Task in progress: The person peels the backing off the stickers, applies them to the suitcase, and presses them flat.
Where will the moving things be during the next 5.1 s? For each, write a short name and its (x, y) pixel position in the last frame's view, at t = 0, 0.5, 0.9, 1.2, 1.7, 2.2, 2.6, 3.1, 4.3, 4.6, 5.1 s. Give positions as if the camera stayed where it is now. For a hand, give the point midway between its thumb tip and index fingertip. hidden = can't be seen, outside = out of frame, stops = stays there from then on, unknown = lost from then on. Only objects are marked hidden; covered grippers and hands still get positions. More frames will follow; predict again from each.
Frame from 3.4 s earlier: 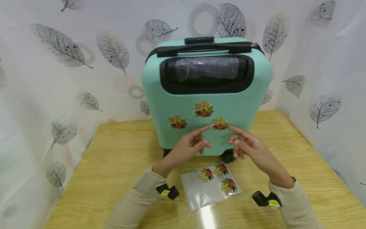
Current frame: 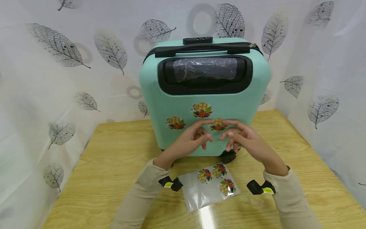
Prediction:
left hand: (213, 129) (213, 137) (212, 143) (209, 151) (198, 163) (192, 170) (191, 173) (193, 175) (199, 179) stops
right hand: (225, 128) (220, 136) (219, 142) (217, 149) (212, 162) (209, 171) (207, 176) (206, 178) (203, 182) stops

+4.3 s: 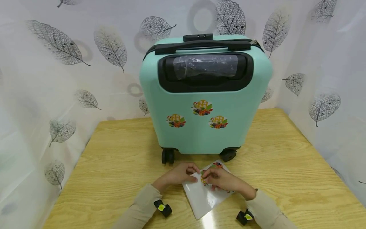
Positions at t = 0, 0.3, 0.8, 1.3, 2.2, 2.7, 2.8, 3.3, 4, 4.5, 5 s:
colorful floral sticker: (206, 177) (206, 177) (206, 177) (206, 176) (206, 176) (206, 176) (206, 176) (207, 175) (212, 176) (224, 175) (225, 169)
left hand: (199, 177) (199, 177) (200, 177) (199, 177) (199, 177) (199, 178) (198, 177) (197, 178) (194, 176) (194, 174) (199, 169)
right hand: (204, 180) (203, 180) (203, 180) (202, 180) (204, 180) (204, 180) (204, 180) (206, 177) (218, 177) (232, 178) (231, 168)

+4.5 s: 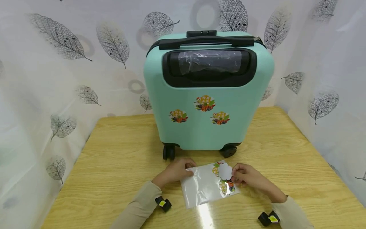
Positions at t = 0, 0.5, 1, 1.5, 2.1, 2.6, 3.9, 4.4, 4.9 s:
colorful floral sticker: (225, 171) (226, 165) (216, 159) (212, 155) (208, 155) (208, 153) (201, 134) (200, 131) (201, 130)
left hand: (195, 171) (200, 165) (211, 168) (206, 163) (200, 156) (200, 155) (190, 140) (190, 137) (190, 137)
right hand: (233, 174) (232, 164) (222, 158) (217, 156) (215, 156) (215, 156) (209, 141) stops

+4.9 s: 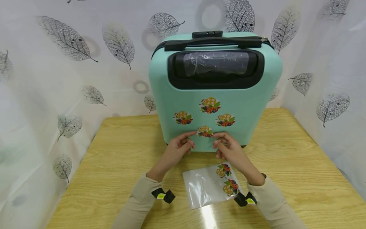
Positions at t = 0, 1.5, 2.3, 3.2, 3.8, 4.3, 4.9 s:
left hand: (194, 138) (201, 133) (200, 144) (199, 133) (200, 143) (199, 153) (207, 167)
right hand: (214, 140) (207, 134) (206, 142) (210, 133) (208, 143) (214, 152) (224, 165)

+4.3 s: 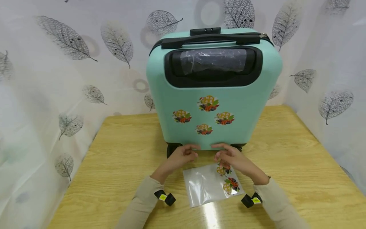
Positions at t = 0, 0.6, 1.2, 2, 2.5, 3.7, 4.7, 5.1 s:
left hand: (199, 152) (207, 165) (208, 168) (208, 174) (210, 176) (208, 172) (210, 176) (212, 176)
right hand: (214, 150) (224, 164) (220, 167) (217, 169) (217, 170) (220, 186) (217, 177) (215, 174)

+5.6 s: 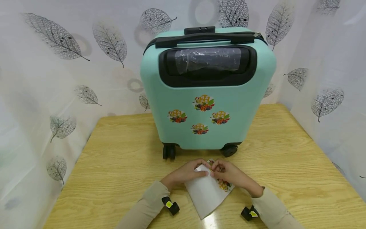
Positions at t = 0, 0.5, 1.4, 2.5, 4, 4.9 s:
colorful floral sticker: (213, 167) (212, 168) (213, 168) (216, 170) (230, 170) (225, 168)
left hand: (210, 171) (208, 172) (208, 174) (203, 172) (201, 172) (204, 170)
right hand: (211, 173) (210, 173) (211, 174) (217, 171) (237, 169) (233, 171)

